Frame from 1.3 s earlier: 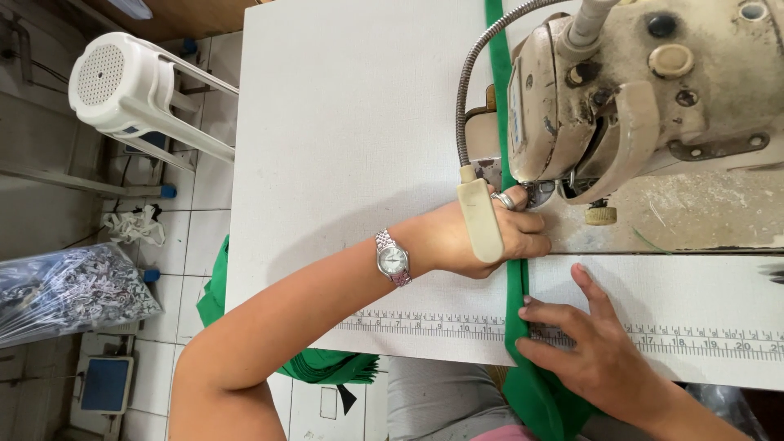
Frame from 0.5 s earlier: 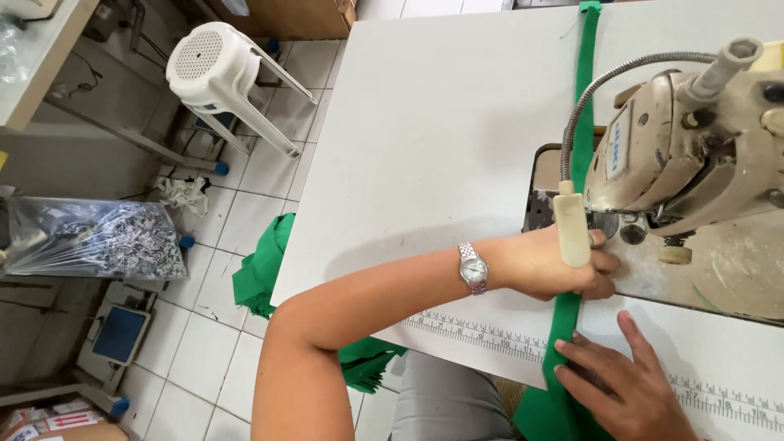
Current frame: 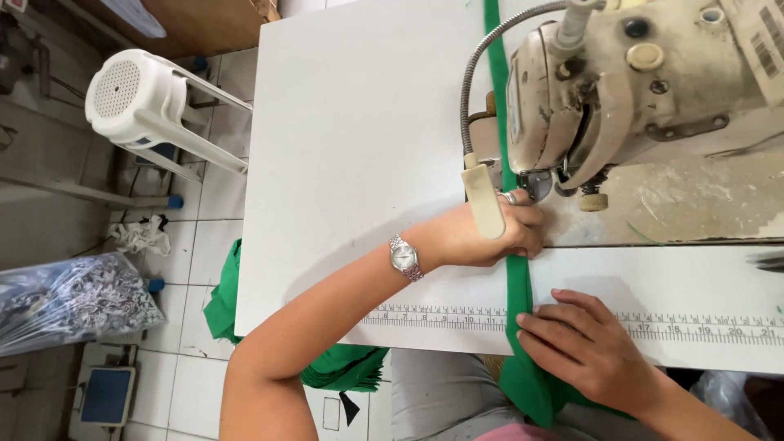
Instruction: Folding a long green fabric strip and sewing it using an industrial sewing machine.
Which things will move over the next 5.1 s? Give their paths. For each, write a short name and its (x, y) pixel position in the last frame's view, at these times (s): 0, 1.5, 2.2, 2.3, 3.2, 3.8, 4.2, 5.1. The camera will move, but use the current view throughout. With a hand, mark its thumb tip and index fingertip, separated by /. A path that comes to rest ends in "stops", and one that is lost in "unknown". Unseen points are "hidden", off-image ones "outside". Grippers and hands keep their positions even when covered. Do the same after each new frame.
long green fabric strip: (518, 282) (521, 247) (520, 262) (520, 263) (518, 257) (519, 265) stops
left hand: (516, 233)/(523, 252) (511, 265)/(531, 280) (524, 251)/(519, 227) (526, 251)/(522, 227) (519, 218)/(532, 211) (525, 234)/(530, 224) (531, 226)/(533, 209) (522, 248)/(535, 223)
right hand: (531, 343)/(520, 337) (535, 339)/(528, 335) (539, 342)/(525, 334) (538, 342)/(525, 334) (536, 321)/(521, 314) (538, 301)/(523, 298) (538, 282)/(526, 280) (526, 253)/(524, 254)

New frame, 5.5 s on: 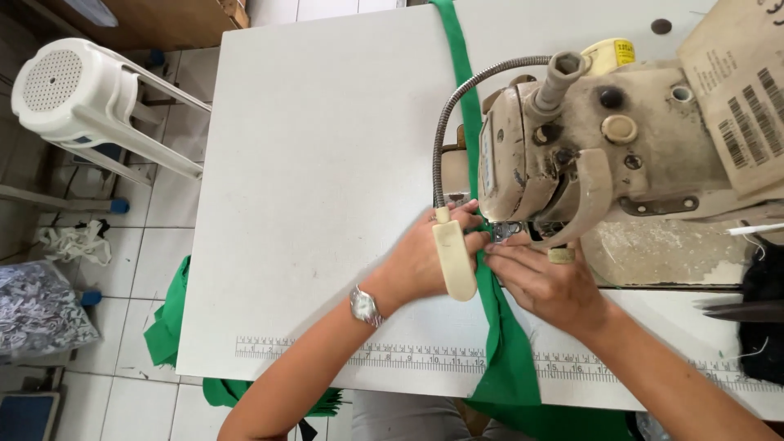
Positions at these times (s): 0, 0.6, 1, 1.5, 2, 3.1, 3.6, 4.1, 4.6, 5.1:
long green fabric strip: (488, 282) (501, 294) (493, 276) (464, 300) (460, 323) (447, 328) (447, 314) (444, 311) (451, 305) (456, 311)
left hand: (475, 250)/(490, 237) (489, 181)/(487, 139) (461, 214)/(460, 219) (440, 400)/(435, 373) (418, 410)/(413, 396) (404, 427)/(402, 423) (389, 412)/(388, 397) (385, 429)/(393, 405) (398, 436)/(398, 427) outside/(419, 438)
right hand: (499, 263)/(491, 265) (507, 247)/(491, 246) (496, 248)/(491, 243) (489, 352)/(491, 323) (454, 420)/(445, 409) (441, 424)/(430, 423) (426, 415)/(419, 421) (401, 407)/(406, 408) (438, 379)/(434, 363) (462, 365)/(455, 359)

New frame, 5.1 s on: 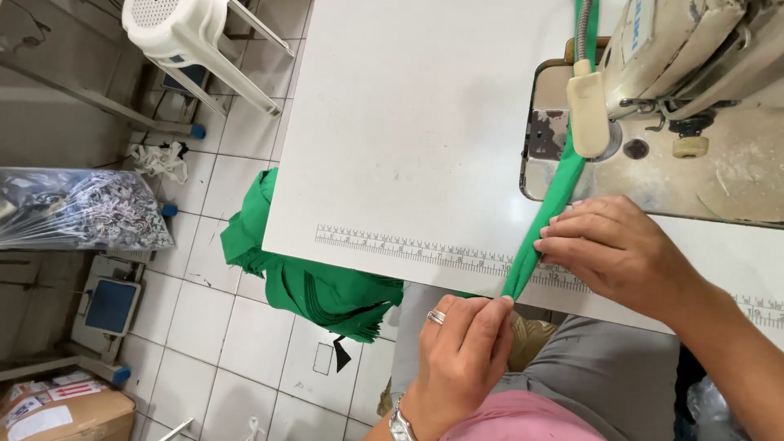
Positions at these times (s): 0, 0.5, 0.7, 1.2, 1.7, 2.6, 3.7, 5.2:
long green fabric strip: (557, 196) (562, 192) (565, 197) (567, 196) (575, 200) (573, 210) (566, 210) (571, 235)
left hand: (508, 309)/(506, 300) (521, 317)/(519, 306) (530, 322)/(528, 311) (528, 318)/(527, 311) (555, 331)/(555, 327) (550, 328)/(552, 324) (530, 319)/(530, 313) (583, 201)/(581, 212)
right hand: (548, 258)/(542, 249) (552, 257)/(549, 246) (566, 247)/(560, 237) (559, 259)/(553, 249) (579, 275)/(566, 269) (576, 284)/(569, 274) (569, 273)/(554, 259) (579, 276)/(572, 279)

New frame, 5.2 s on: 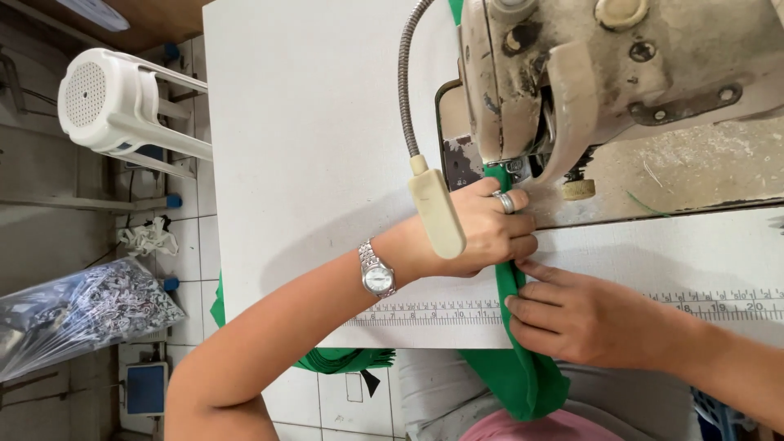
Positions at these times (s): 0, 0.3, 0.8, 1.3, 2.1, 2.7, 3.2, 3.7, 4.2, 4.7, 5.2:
long green fabric strip: (506, 276) (507, 278) (507, 266) (507, 267) (508, 264) (507, 270) (504, 263) (499, 247) (503, 252) (501, 250) (499, 230)
left hand: (511, 234)/(512, 245) (516, 241)/(512, 240) (484, 243)/(507, 244) (493, 226)/(503, 237) (518, 234)/(506, 229) (507, 237)/(518, 232) (504, 218)/(514, 219) (502, 202)/(514, 189) (508, 234)/(504, 217) (513, 232)/(509, 212) (509, 199)/(503, 183)
right hand: (522, 323)/(518, 324) (521, 321)/(518, 323) (524, 327)/(518, 324) (521, 326)/(515, 322) (523, 338)/(517, 321) (521, 335)/(514, 324) (518, 319)/(511, 308) (519, 283)/(510, 278) (516, 277)/(514, 275) (520, 262)/(512, 264) (514, 227)/(507, 229)

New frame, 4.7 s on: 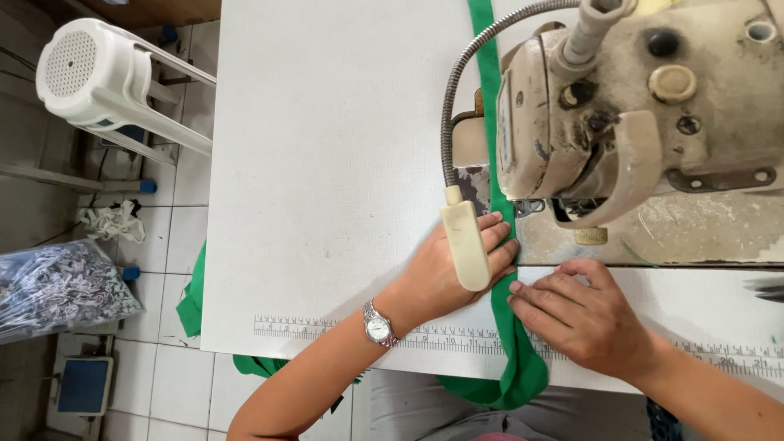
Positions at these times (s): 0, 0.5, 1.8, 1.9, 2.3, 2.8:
long green fabric strip: (503, 282) (503, 263) (489, 284) (486, 289) (473, 313) (476, 312)
left hand: (516, 265)/(515, 246) (514, 233)/(510, 217) (460, 388)/(447, 364) (448, 410)/(436, 386) (443, 416)/(432, 397) (424, 411)/(425, 400)
right hand: (522, 296)/(513, 297) (520, 262)/(512, 262) (515, 308)/(520, 271) (505, 359)/(511, 340) (470, 413)/(455, 405) (468, 420)/(459, 414)

